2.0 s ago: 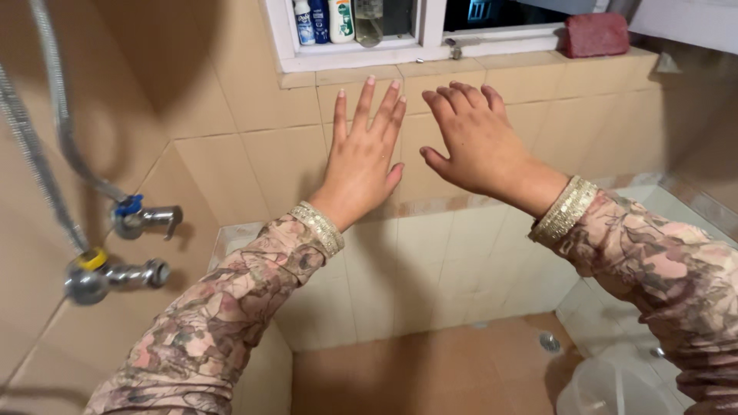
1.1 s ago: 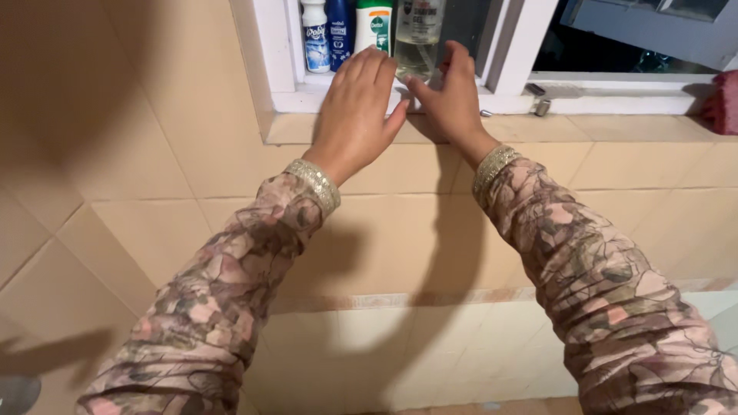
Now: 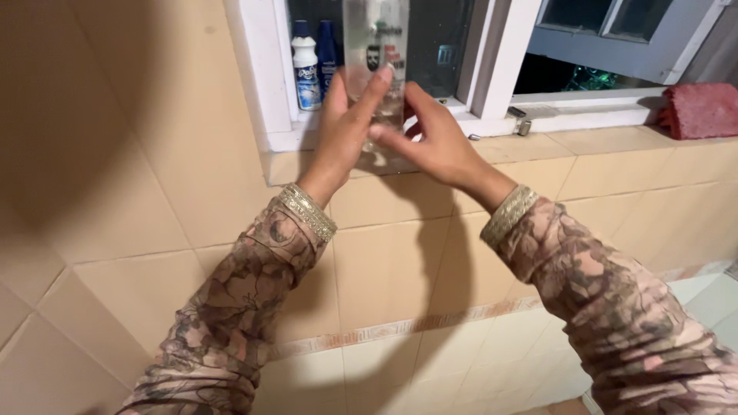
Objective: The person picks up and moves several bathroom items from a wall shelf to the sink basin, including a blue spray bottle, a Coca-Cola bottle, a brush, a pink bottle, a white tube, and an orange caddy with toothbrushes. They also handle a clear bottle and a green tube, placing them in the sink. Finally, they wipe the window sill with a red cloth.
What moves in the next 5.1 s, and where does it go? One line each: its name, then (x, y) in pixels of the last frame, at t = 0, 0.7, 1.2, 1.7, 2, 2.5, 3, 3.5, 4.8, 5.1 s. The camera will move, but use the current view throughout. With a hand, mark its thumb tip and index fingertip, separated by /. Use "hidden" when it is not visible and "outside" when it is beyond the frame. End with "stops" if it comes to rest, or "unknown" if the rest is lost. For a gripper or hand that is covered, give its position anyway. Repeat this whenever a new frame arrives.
clear shaving gel pump bottle: (376, 63) (317, 97) (335, 112) (272, 71) (271, 83) (257, 91) (258, 109) (300, 157) outside outside
white Dettol bottle with green cap: (364, 67) (365, 67) (376, 104) (354, 109) (339, 113) (309, 121) (334, 133) (360, 146) outside outside
dark blue bottle: (327, 55) (327, 55) (327, 55) (327, 55) (325, 66) (309, 58) (316, 76) (439, 108) outside outside
small white bottle with blue cap and label: (306, 71) (306, 71) (306, 71) (306, 71) (306, 71) (308, 60) (311, 47) (411, 124) outside outside
left hand: (384, 76)/(379, 69) (347, 103)/(329, 82) (340, 115)/(353, 96) (292, 82)/(287, 43) (289, 91)/(280, 52) (269, 91)/(282, 66) (277, 109)/(281, 81) (316, 150)/(339, 120) outside outside
right hand: (384, 128)/(393, 113) (353, 93)/(377, 80) (363, 119)/(373, 106) (344, 81)/(352, 72) (321, 70)/(341, 56) (302, 59)/(305, 54) (300, 84)/(299, 62) (453, 99)/(415, 104) outside outside

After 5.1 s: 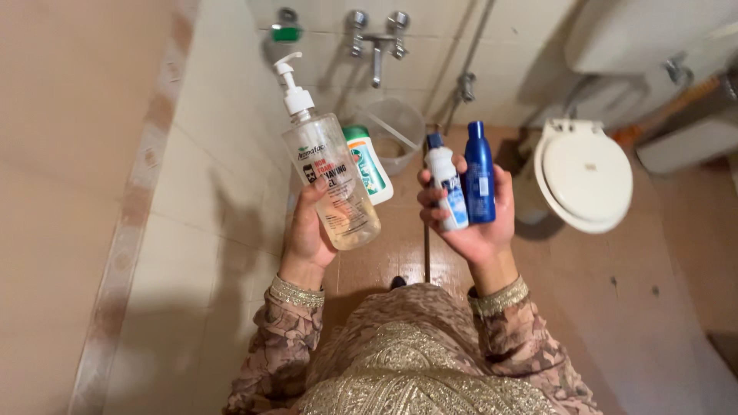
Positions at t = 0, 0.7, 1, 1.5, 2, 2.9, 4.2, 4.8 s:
clear shaving gel pump bottle: (332, 176) (640, 218) outside outside outside outside outside outside
white Dettol bottle with green cap: (368, 165) (646, 226) outside outside outside outside outside outside
dark blue bottle: (480, 175) outside outside outside outside outside outside outside
small white bottle with blue cap and label: (446, 186) (689, 251) outside outside outside outside outside outside
left hand: (322, 181)/(345, 161) (613, 215)/(626, 213) outside outside outside outside outside outside
right hand: (494, 165)/(463, 172) outside/(737, 232) outside outside outside outside outside outside

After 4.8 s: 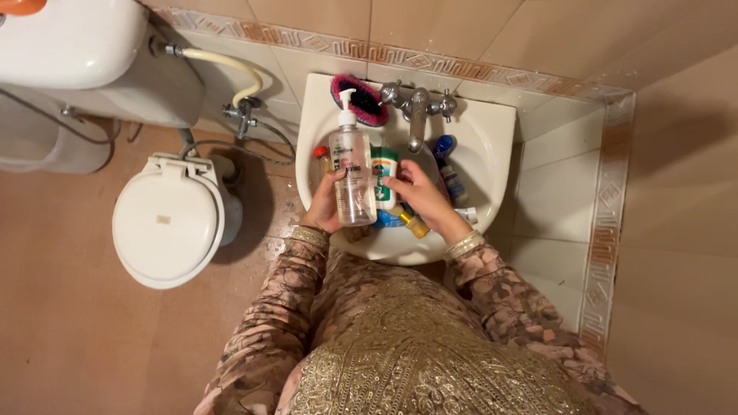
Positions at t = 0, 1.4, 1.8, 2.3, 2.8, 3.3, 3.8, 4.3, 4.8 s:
clear shaving gel pump bottle: (352, 173) (385, 206) (400, 242) stops
white Dettol bottle with green cap: (384, 179) (447, 187) (429, 200) (426, 207) (446, 218) (448, 217) (452, 219) (451, 219) (453, 210)
left hand: (344, 171)/(363, 163) (350, 158)/(365, 151) (341, 151)/(390, 124) (353, 155)/(399, 133) (431, 204)/(442, 178) (434, 207)/(445, 187) (435, 212)/(447, 193) (427, 212)/(436, 187) (457, 219)/(453, 188)
right hand: (386, 178)/(387, 166) (424, 190)/(445, 156) (408, 205)/(421, 172) (401, 213)/(418, 181) (440, 216)/(428, 165) (431, 217)/(437, 166) (433, 219)/(445, 170) (423, 220)/(456, 182) (425, 212)/(465, 187)

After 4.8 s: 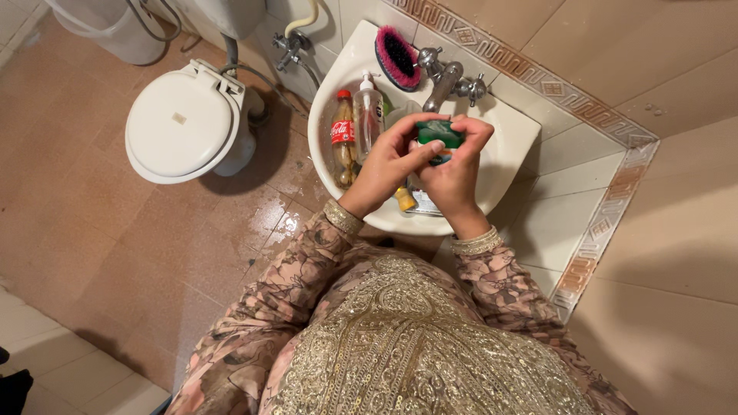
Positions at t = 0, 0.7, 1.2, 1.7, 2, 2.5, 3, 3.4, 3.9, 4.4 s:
white Dettol bottle with green cap: (437, 144) (412, 136) (421, 134) (427, 129) (428, 130) (436, 127) (431, 124) (435, 131) (432, 142) (422, 137)
left hand: (436, 147)/(444, 120) (409, 130)/(424, 108) (428, 152)/(434, 100) (433, 143)/(436, 102) (433, 143)/(428, 84) (443, 144)/(441, 99) (441, 139)/(439, 97) (425, 105)/(440, 93) (415, 121)/(438, 112) (405, 99)/(429, 105)
right hand: (411, 144)/(457, 126) (423, 148)/(417, 110) (403, 147)/(426, 117) (410, 141)/(429, 110) (407, 141)/(431, 112) (417, 133)/(443, 106) (414, 131)/(436, 104) (415, 131)/(437, 106) (418, 151)/(420, 122) (450, 119)/(414, 102)

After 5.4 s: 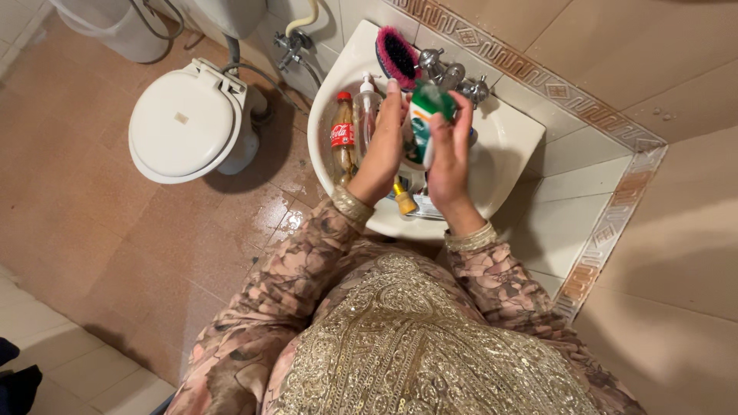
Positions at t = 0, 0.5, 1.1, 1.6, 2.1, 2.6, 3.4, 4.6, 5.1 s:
white Dettol bottle with green cap: (427, 127) (439, 132) (439, 131) (417, 150) (417, 166) (399, 160) (401, 154) (465, 100) (435, 116)
left hand: (392, 94)/(416, 95) (441, 120)/(440, 77) (375, 87)/(411, 80) (361, 85)/(409, 87) (408, 132)/(422, 118) (402, 129)/(398, 124) (397, 110)/(395, 121) (346, 98)/(370, 130) (350, 110)/(376, 132)
right hand: (441, 117)/(440, 95) (468, 99)/(454, 77) (439, 109)/(451, 83) (394, 136)/(427, 110) (434, 124)/(399, 133) (390, 180)/(386, 151) (394, 175)/(398, 141) (494, 111)/(492, 102) (461, 116)/(459, 114)

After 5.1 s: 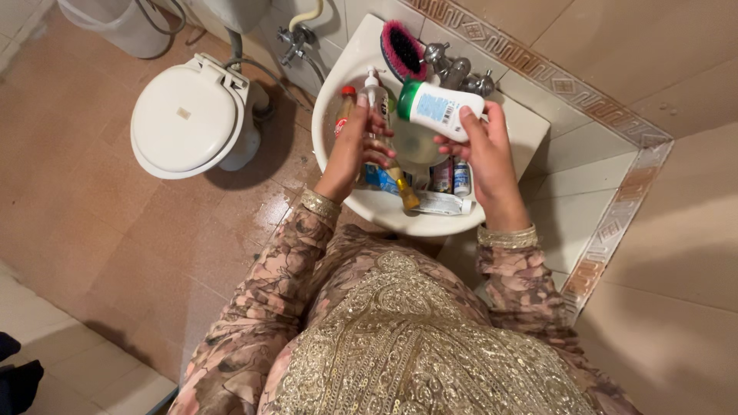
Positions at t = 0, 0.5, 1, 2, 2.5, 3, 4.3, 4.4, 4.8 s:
white Dettol bottle with green cap: (442, 110) (409, 122) (501, 138) (470, 163) (470, 163) (470, 163) hidden hidden hidden
left hand: (357, 102)/(382, 125) (373, 111)/(388, 113) (356, 128)/(369, 133) (297, 172)/(307, 172) (298, 171)/(308, 170) (326, 160)/(339, 162) outside/(3, 243) outside outside
right hand: (468, 109)/(465, 107) (454, 115)/(431, 112) (521, 147)/(520, 147) (404, 153)/(407, 143) (403, 122)/(410, 141) (413, 144)/(405, 142) (34, 177)/(23, 174) outside outside

